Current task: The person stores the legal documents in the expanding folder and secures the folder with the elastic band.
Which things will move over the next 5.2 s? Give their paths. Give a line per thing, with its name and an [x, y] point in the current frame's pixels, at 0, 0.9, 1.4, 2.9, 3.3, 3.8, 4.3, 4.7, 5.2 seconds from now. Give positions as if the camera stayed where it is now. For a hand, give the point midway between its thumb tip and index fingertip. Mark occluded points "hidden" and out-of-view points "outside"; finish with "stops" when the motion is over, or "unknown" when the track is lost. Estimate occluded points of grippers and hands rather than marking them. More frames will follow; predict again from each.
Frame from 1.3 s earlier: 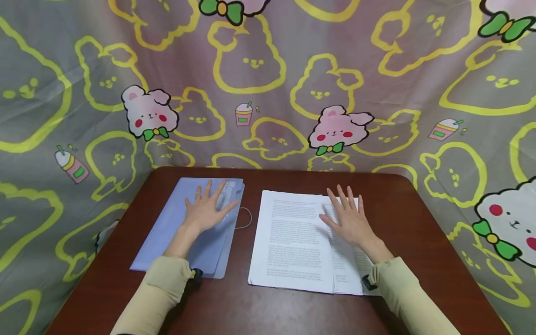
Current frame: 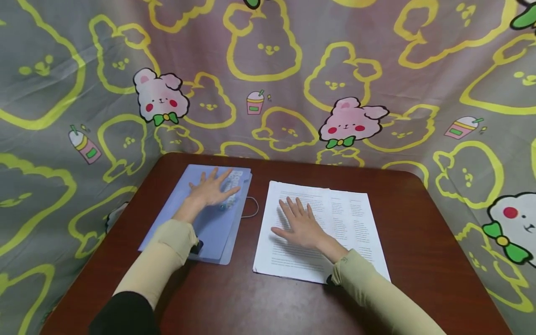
left hand: [234, 177] [238, 177] [239, 179] [236, 177] [235, 175] [233, 171] [226, 165] [216, 161] [202, 154]
right hand: [277, 215] [237, 230] [232, 234] stops

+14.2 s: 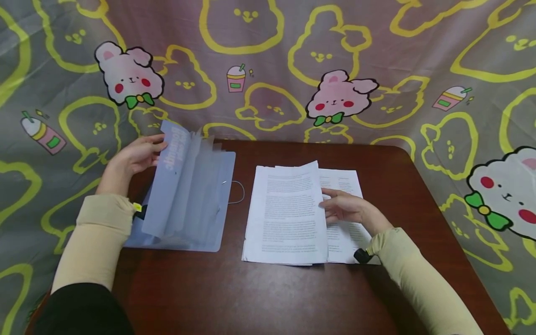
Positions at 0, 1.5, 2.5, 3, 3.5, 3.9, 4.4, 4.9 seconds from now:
sheaf of printed white documents: [286, 213] [289, 206] [279, 199] [272, 196] [266, 195] [258, 194] [249, 191] [242, 190]
right hand: [317, 198] [320, 189] [313, 181] [306, 178] [301, 176] [293, 173] [286, 171] [278, 171]

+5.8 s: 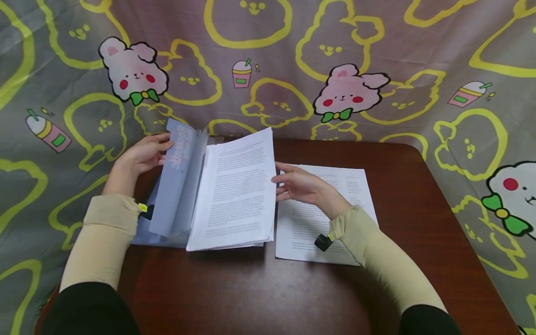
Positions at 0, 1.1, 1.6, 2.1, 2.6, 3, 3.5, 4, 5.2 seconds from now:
sheaf of printed white documents: [235, 191] [231, 183] [223, 182] [217, 184] [213, 183] [210, 184] [207, 185] [203, 186] [199, 188]
right hand: [269, 171] [265, 163] [256, 162] [246, 165] [240, 166] [236, 166] [230, 169] [226, 170] [213, 173]

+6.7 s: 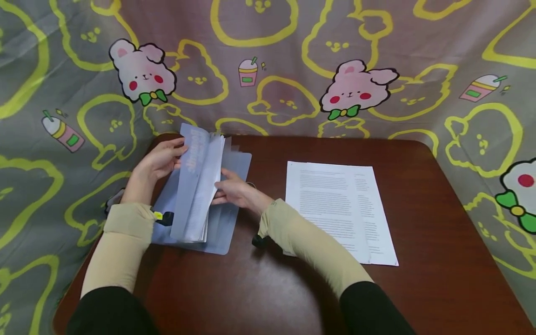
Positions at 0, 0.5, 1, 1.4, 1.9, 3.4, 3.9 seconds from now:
right hand: [213, 176] [217, 180] [222, 184] [233, 190] [249, 190] [321, 194] [333, 194]

